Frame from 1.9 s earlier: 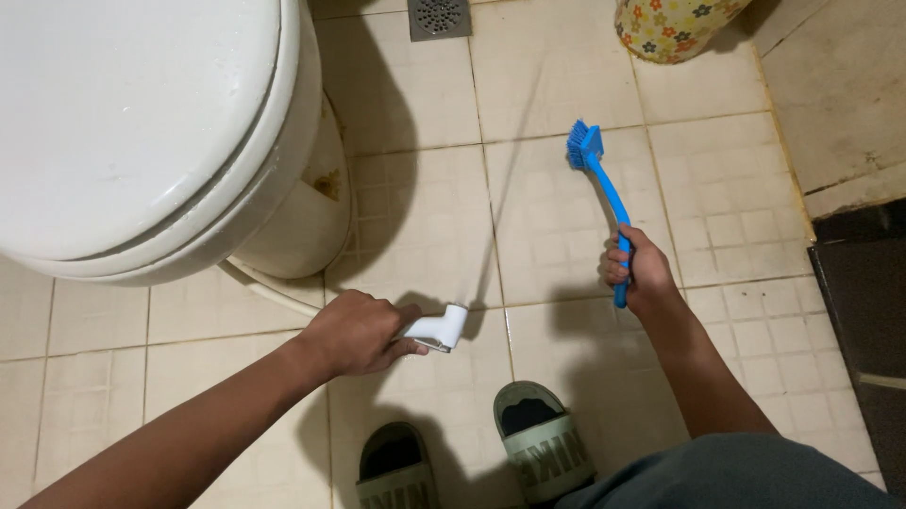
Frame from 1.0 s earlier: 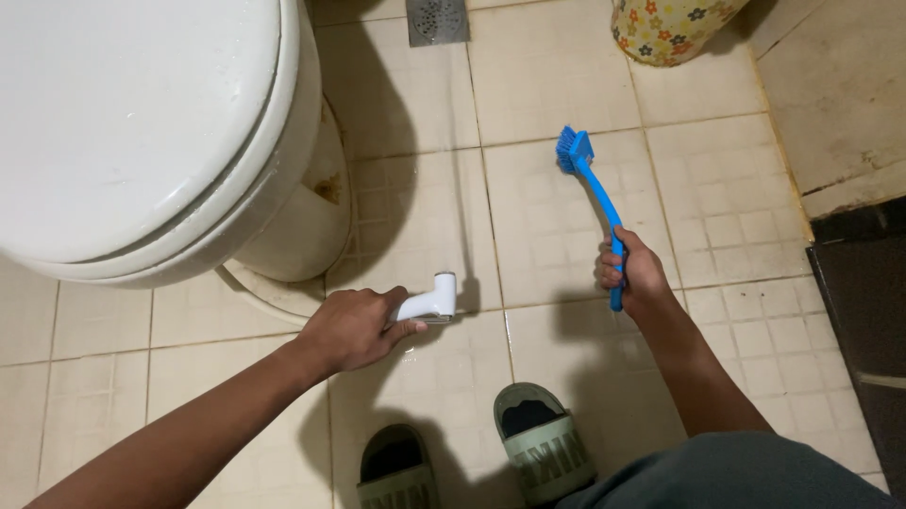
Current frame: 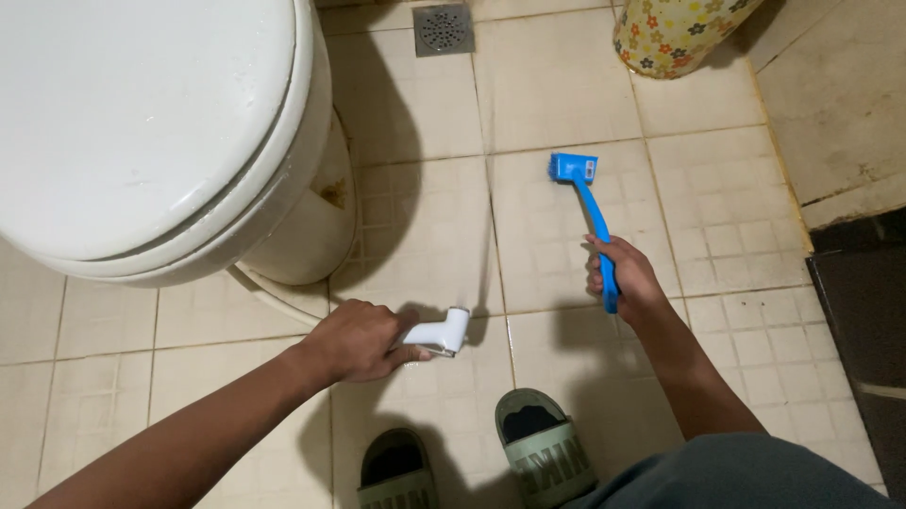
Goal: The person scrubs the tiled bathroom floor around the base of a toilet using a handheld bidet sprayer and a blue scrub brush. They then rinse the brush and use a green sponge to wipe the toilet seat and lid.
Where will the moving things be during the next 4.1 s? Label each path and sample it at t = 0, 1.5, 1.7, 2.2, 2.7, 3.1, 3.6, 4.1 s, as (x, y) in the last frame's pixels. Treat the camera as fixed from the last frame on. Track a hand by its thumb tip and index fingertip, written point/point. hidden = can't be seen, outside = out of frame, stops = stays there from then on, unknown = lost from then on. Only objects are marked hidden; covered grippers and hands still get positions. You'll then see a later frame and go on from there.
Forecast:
white handheld bidet sprayer: (437, 334) (429, 363) (430, 363) (432, 365) (432, 368) (431, 354) (429, 345) (429, 337)
left hand: (429, 359)/(403, 338) (415, 382)/(398, 353) (413, 380)/(398, 353) (415, 383)/(399, 354) (413, 386)/(400, 358) (417, 373)/(397, 347) (415, 366)/(398, 338) (418, 359)/(396, 336)

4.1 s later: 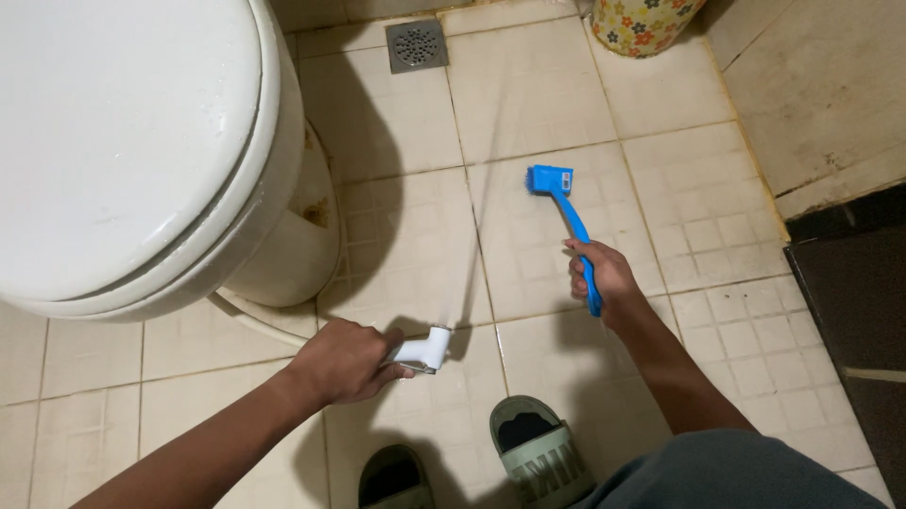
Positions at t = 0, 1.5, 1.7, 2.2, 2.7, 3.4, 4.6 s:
white handheld bidet sprayer: (420, 352) (417, 393) (418, 410) (427, 454) (434, 443) (446, 404) (330, 361)
blue long-handled scrub brush: (575, 225) (605, 224) (636, 229) (678, 228) (688, 220) (666, 220) (504, 233)
left hand: (410, 375)/(387, 352) (407, 417)/(387, 390) (400, 433)/(390, 405) (402, 471)/(393, 435) (412, 463)/(403, 425) (432, 426)/(416, 397) (319, 381)/(308, 379)
right hand: (576, 243)/(565, 247) (593, 240)/(589, 239) (614, 237)/(617, 238) (657, 231)/(659, 236) (668, 226)/(667, 225) (652, 229)/(649, 226) (540, 271)/(547, 284)

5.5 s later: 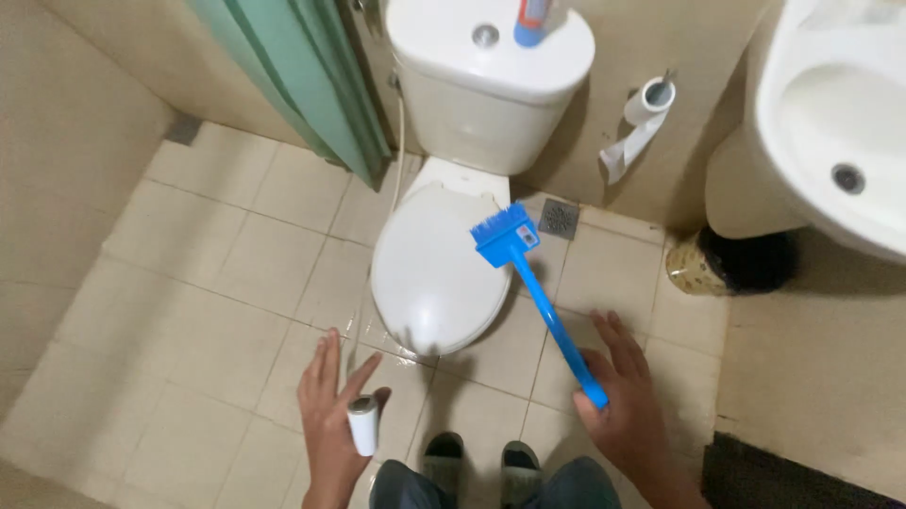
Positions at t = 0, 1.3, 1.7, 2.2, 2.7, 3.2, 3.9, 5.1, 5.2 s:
white handheld bidet sprayer: (364, 426) outside outside outside outside outside (94, 77) hidden hidden
blue long-handled scrub brush: (542, 303) (639, 88) (641, 128) (590, 101) (87, 216) outside outside (348, 27) (352, 30)
left hand: (388, 390)/(377, 355) (336, 459)/(291, 420) (369, 446)/(320, 400) (375, 410)/(333, 366) (212, 398)/(216, 366) (77, 324)/(61, 280) (156, 215)/(129, 169) (210, 140)/(219, 139) (208, 130)/(218, 135)
right hand: (583, 391)/(580, 358) (753, 360)/(719, 282) (762, 367)/(736, 301) (707, 340)/(680, 281) (131, 458)/(206, 368) outside (216, 135)/(217, 110) (346, 44)/(352, 33) (353, 45)/(357, 33)

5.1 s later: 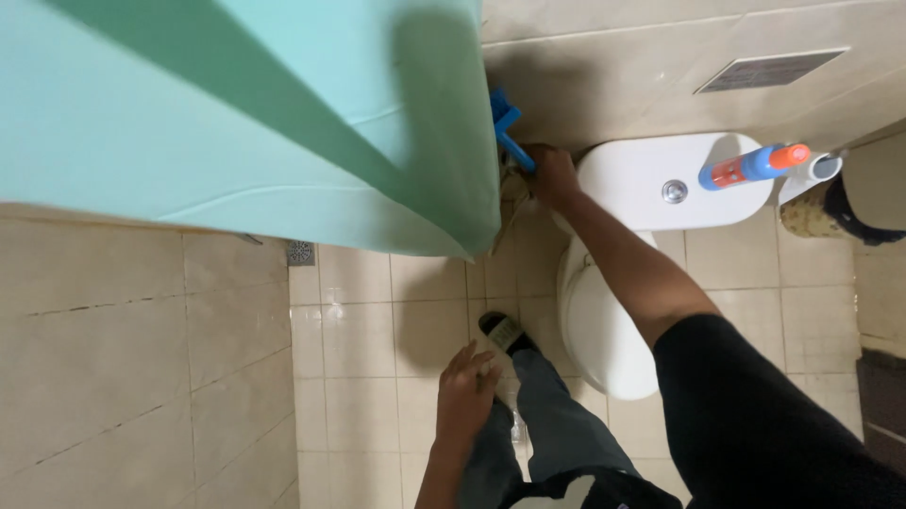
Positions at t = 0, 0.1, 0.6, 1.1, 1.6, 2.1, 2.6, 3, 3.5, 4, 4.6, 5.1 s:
blue long-handled scrub brush: (512, 146) (514, 143) (516, 144) (519, 163) (516, 168) (569, 205) (473, 352) (256, 379) (87, 355) (61, 181) (125, 26) (51, 29)
left hand: (497, 369)/(491, 355) (495, 364)/(489, 351) (545, 267)/(543, 231) (542, 230)/(541, 201) (540, 237)/(539, 210) (527, 287)/(532, 268) (353, 377)/(335, 353) (232, 465)/(205, 452) (148, 441)/(119, 425) (134, 350)/(111, 329) (77, 225)/(75, 200) (43, 250)/(41, 225)
right hand: (516, 167)/(517, 151) (519, 162)/(519, 146) (535, 159)/(531, 153) (538, 165)/(530, 151) (544, 173)/(531, 160) (577, 255)/(591, 246) (497, 383)/(509, 380) (322, 415)/(330, 406) (165, 388)/(176, 374) (135, 200)/(148, 187) (176, 47)/(184, 27) (163, 65)/(143, 21)

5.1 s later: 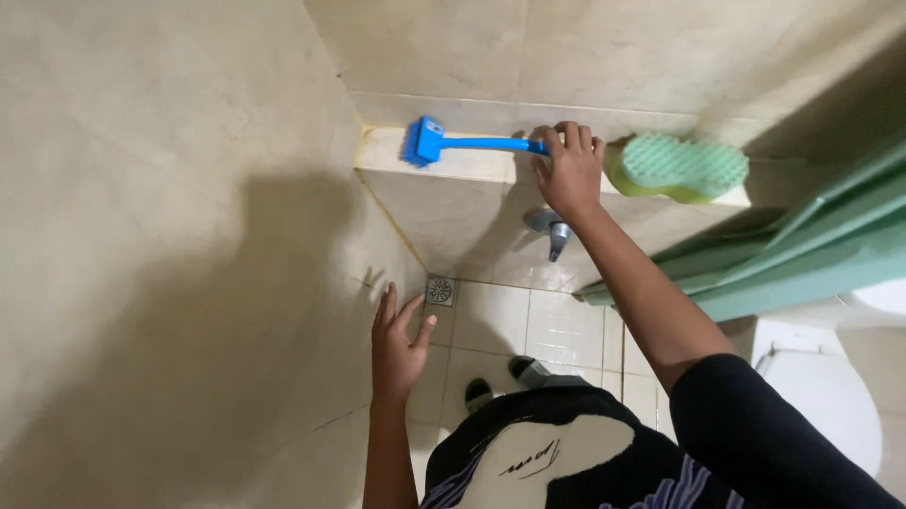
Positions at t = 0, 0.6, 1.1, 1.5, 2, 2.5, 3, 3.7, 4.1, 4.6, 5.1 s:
blue long-handled scrub brush: (498, 144) (400, 225) stops
green textured sponge: (679, 168) (597, 202) (576, 203) (567, 212) (547, 236) (538, 279) (591, 351) (732, 473) outside outside outside
left hand: (433, 319)/(421, 299) (438, 359)/(427, 338) (436, 356)/(429, 332) (435, 331)/(428, 307) (454, 313)/(446, 281) (479, 301)/(480, 269) (528, 330)/(541, 299) (653, 418)/(685, 378) (724, 466)/(791, 457) (804, 503)/(894, 504) (811, 466)/(877, 442)
right hand: (539, 165)/(544, 135) (595, 220)/(592, 166) (580, 201)/(574, 164) (567, 213)/(566, 167) (553, 231)/(554, 189) (546, 270)/(556, 241) (595, 332)/(610, 308) (707, 430)/(752, 415) (788, 503)/(869, 508) outside (868, 484)/outside

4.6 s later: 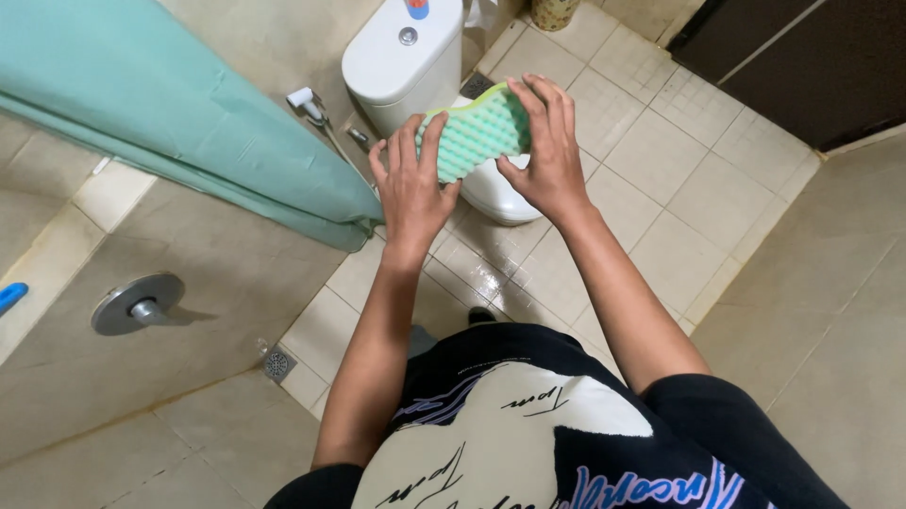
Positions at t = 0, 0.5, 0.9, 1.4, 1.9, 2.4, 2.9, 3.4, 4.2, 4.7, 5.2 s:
green textured sponge: (474, 133) (472, 104) (477, 80) (539, 15) (580, 64) (550, 92) (495, 92) (510, 112) (566, 166) (540, 147) (505, 131)
left hand: (456, 183)/(442, 113) (449, 154)/(429, 88) (460, 119)/(418, 69) (525, 61)/(483, 20) (588, 87)/(539, 77) (554, 108)/(512, 100) (494, 112)/(463, 100) (505, 128)/(485, 117) (564, 184)/(547, 171) (537, 169)/(520, 156) (502, 152)/(484, 143)
right hand: (501, 157)/(511, 82) (489, 126)/(524, 43) (517, 78)/(532, 37) (576, 23)/outside (615, 66)/(590, 36) (579, 89)/(558, 62) (511, 84)/(499, 65) (529, 105)/(508, 85) (593, 158)/(568, 148) (563, 140)/(540, 124) (525, 123)/(501, 105)

